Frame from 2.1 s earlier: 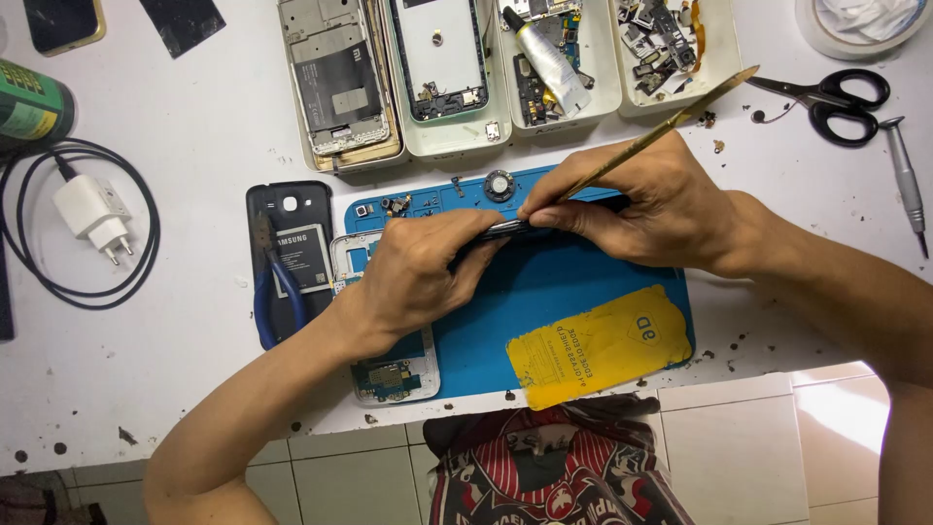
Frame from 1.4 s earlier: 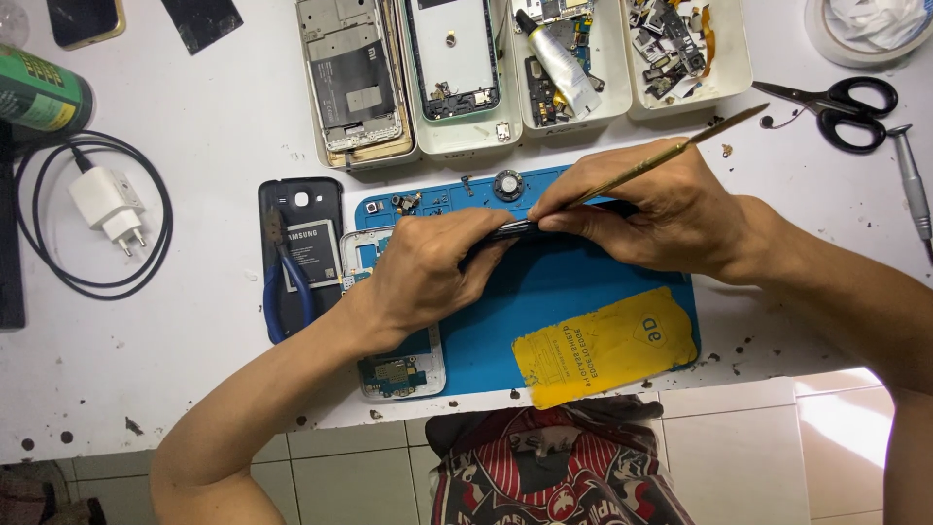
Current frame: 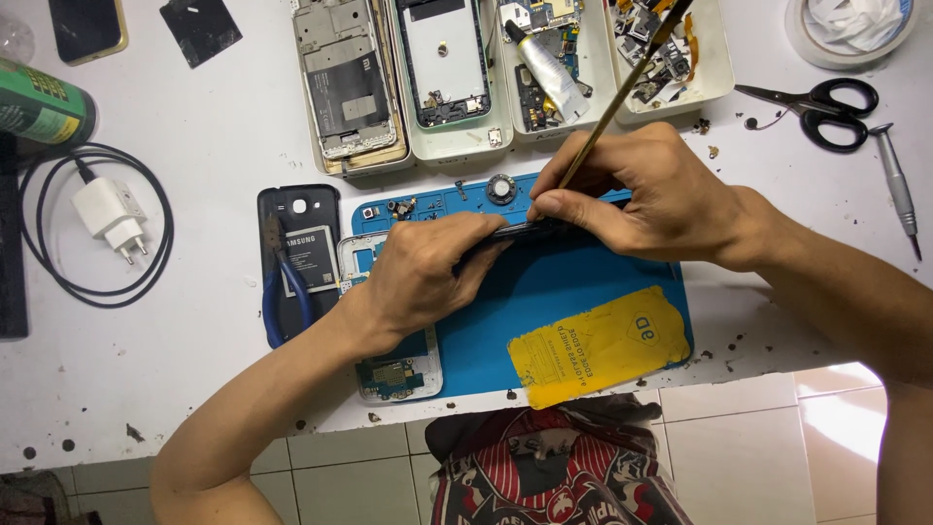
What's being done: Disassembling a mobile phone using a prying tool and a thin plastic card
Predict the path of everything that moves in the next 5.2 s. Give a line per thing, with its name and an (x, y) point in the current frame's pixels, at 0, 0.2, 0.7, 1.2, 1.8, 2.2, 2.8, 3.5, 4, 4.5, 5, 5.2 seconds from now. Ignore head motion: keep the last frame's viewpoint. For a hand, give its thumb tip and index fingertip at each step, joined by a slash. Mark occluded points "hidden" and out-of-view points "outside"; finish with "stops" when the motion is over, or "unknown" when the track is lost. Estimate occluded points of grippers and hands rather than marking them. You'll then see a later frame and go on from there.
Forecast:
black phone with cracked screen: (528, 232) (524, 229) (523, 227) (523, 227) (523, 227) (526, 225) (539, 222) (546, 220) (546, 225) (557, 252) stops
gold metal prying tool: (615, 105) (627, 136) (622, 154) (621, 175) (616, 186) (621, 122) (699, 97) (806, 141) (734, 107) (830, 168) (823, 194) (817, 201)
left hand: (504, 242)/(503, 230) (503, 241)/(502, 226) (500, 235)/(498, 227) (494, 234)/(504, 231) (496, 234)/(507, 229) (499, 235)/(508, 222) (502, 236)/(509, 220) (500, 233)/(506, 223) (496, 236)/(509, 232) (522, 266)/(525, 274) stops
right hand: (540, 209)/(535, 192) (542, 227)/(533, 205) (543, 230)/(534, 208) (541, 232)/(531, 219) (540, 237)/(532, 224) (539, 215)/(535, 197) (608, 195)/(599, 172) (659, 191)/(663, 166) (749, 135)/(691, 130) (729, 221)/(717, 195) (725, 223)/(717, 209) (713, 229)/(707, 215)

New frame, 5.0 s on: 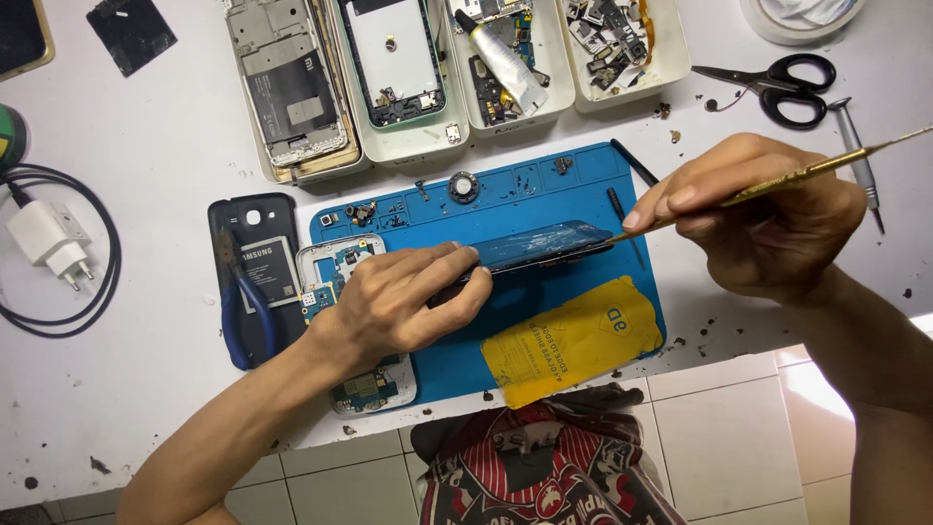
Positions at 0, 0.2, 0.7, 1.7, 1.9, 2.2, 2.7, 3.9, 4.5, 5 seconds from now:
black phone with cracked screen: (518, 252) (520, 250) (518, 249) (510, 248) (507, 248) (507, 248) (509, 245) (509, 242) (529, 235) (525, 229)
gold metal prying tool: (773, 184) (768, 191) (761, 217) (725, 253) (719, 259) (708, 277) (699, 277) (598, 217) (575, 188) (539, 190)
black tweezers: (641, 171) (641, 171) (641, 171) (641, 171) (641, 171) (641, 171) (641, 171) (641, 171) (656, 186) (663, 193)
left hand: (479, 265)/(484, 275) (482, 265)/(484, 274) (482, 265)/(482, 274) (477, 264)/(479, 270) (474, 267)/(477, 267) (459, 257)/(474, 263) (449, 250)/(513, 249) (444, 248)/(494, 232) (510, 234)/(507, 237) (522, 239)/(520, 226)
right hand: (679, 217)/(671, 203) (667, 224)/(661, 210) (664, 240)/(655, 226) (639, 269)/(627, 252) (630, 266)/(625, 250) (640, 275)/(617, 261) (642, 276)/(611, 261) (536, 246)/(531, 235) (526, 233)/(513, 195) (657, 219)/(672, 191)

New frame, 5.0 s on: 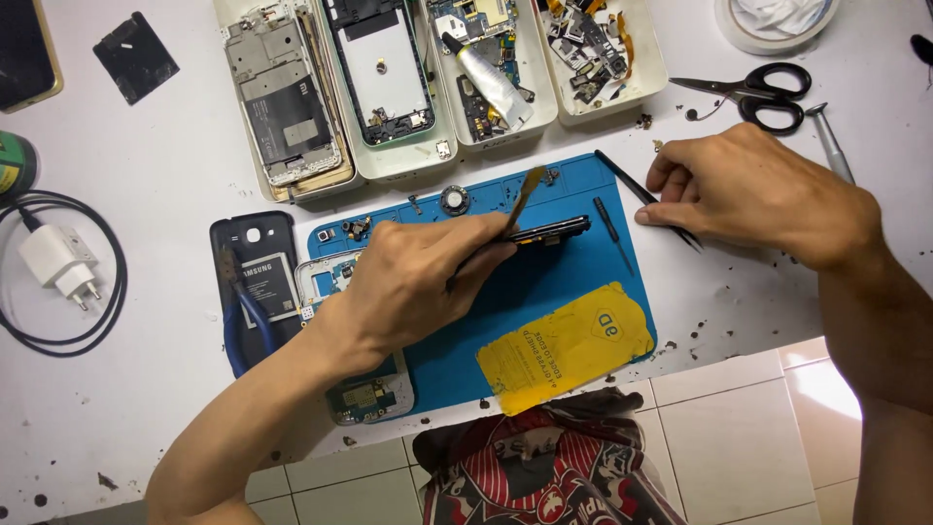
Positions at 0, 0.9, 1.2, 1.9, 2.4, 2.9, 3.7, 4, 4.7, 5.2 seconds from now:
gold metal prying tool: (522, 201) (546, 298) (545, 299) (547, 291) (537, 273) (534, 269) (532, 269) (530, 269) (517, 255) (493, 185)
black tweezers: (647, 200) (703, 186) (681, 197) (665, 202) (660, 197) (665, 197) (654, 204) (652, 197) (657, 191) (654, 160)
left hand: (508, 248)/(505, 237) (490, 256)/(513, 256) (489, 256)/(511, 256) (492, 256)/(511, 250) (496, 256)/(510, 245) (502, 257)/(510, 249) (497, 257)/(511, 249) (497, 253)/(510, 244) (507, 256)/(510, 239) (505, 238)/(499, 230)
right hand: (643, 225)/(657, 197) (664, 222)/(679, 189) (652, 230)/(661, 199) (651, 227)/(664, 199) (643, 207)/(662, 185) (644, 210)/(661, 191) (644, 220)/(657, 198) (639, 212)/(656, 190) (641, 205)/(652, 184) (636, 174)/(637, 149)

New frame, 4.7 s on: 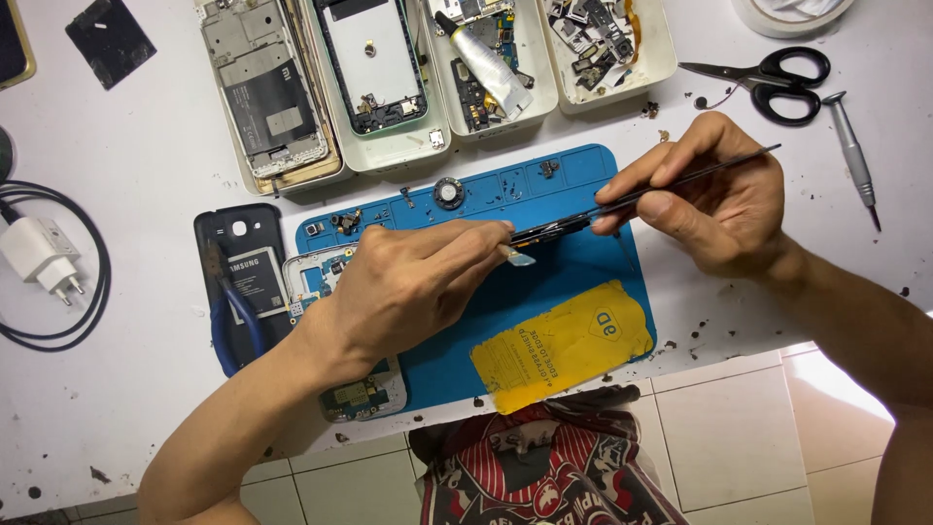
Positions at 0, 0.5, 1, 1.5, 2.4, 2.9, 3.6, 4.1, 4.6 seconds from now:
black phone with cracked screen: (516, 238) (510, 226) (507, 210) (506, 208) (505, 209) stops
gold metal prying tool: (513, 255) (488, 181) (471, 116) (470, 109) (473, 112) (474, 114) (479, 117) (476, 109) (478, 119)
black tweezers: (663, 188) (661, 156) (706, 220) (646, 269) (644, 272) (630, 288) (629, 289) (646, 288) (736, 139)
left hand: (502, 256)/(506, 238) (500, 238)/(494, 229) (496, 220)/(490, 201) stops
right hand: (645, 203)/(658, 181) (642, 170)/(643, 143) (672, 233)/(649, 213) (631, 287)/(612, 269) (636, 285)/(614, 267) (611, 285)/(599, 281) (606, 287)/(594, 274) (631, 299)/(619, 280) (704, 146)/(698, 128)

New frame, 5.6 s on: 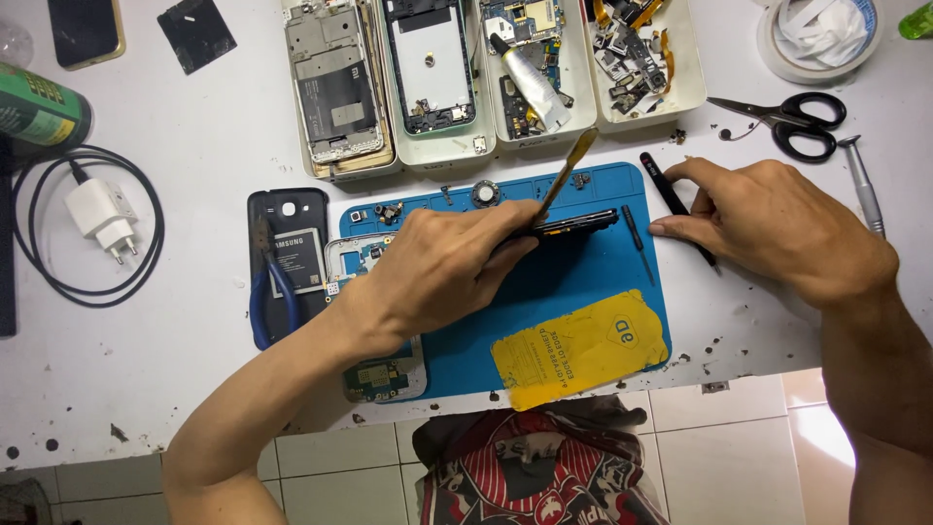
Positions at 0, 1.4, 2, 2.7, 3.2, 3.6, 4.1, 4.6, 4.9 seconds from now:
black phone with cracked screen: (536, 230) (557, 173) (529, 158) (487, 205) (477, 202) (473, 187) stops
gold metal prying tool: (564, 175) (428, 319) (509, 288) (626, 315) (626, 314) (627, 304) (642, 326) (604, 354) (653, 318)
left hand: (531, 241)/(535, 220) (534, 277)/(517, 219) (519, 249)/(494, 156) (506, 242)/(456, 122) (497, 205)/(437, 129) (488, 193)/(437, 112) (480, 175)/(428, 104) stops
right hand: (661, 239)/(670, 178) (469, 275)/(448, 269) (509, 251)/(489, 252) (551, 264)/(555, 263) (567, 299)/(533, 265) (564, 283)/(529, 254) (588, 309)/(554, 281) (550, 321)/(539, 291) (590, 301)/(561, 275)

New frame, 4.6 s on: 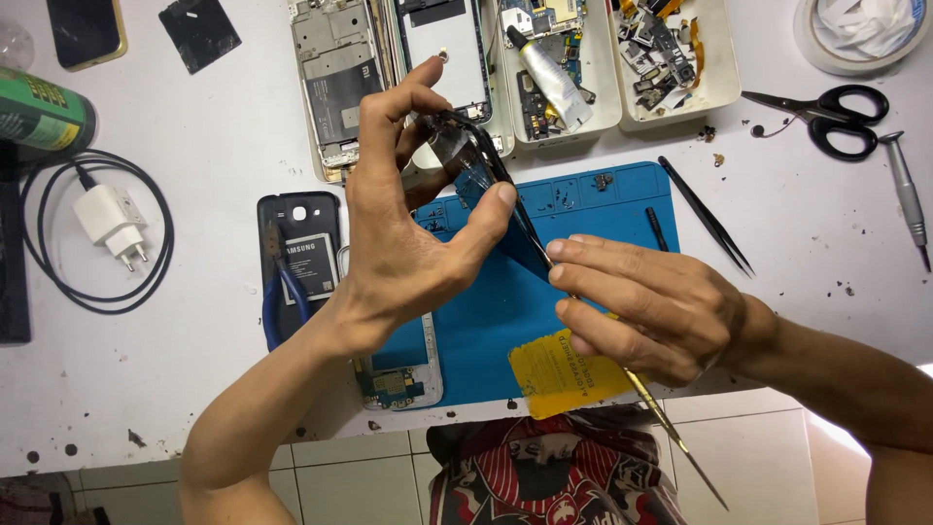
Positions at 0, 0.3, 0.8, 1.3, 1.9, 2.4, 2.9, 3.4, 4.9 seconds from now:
gold metal prying tool: (634, 376) (688, 340) (698, 323) (642, 366) (624, 377) (640, 354) (675, 324) (716, 277) (698, 307)
left hand: (507, 188)/(444, 117) (508, 192)/(450, 115) (522, 218)/(459, 110) (520, 215)/(457, 111) (519, 211)/(448, 109) (520, 206)/(442, 104) (529, 216)/(445, 100) (535, 220)/(456, 103) (534, 224)/(445, 97)
right hand: (576, 339)/(564, 307) (619, 320)/(588, 291) (620, 307)/(587, 281) (584, 337)/(569, 302) (570, 341)/(562, 307) (586, 325)/(564, 288) (613, 304)/(579, 278) (631, 273)/(593, 256) (615, 294)/(584, 270)

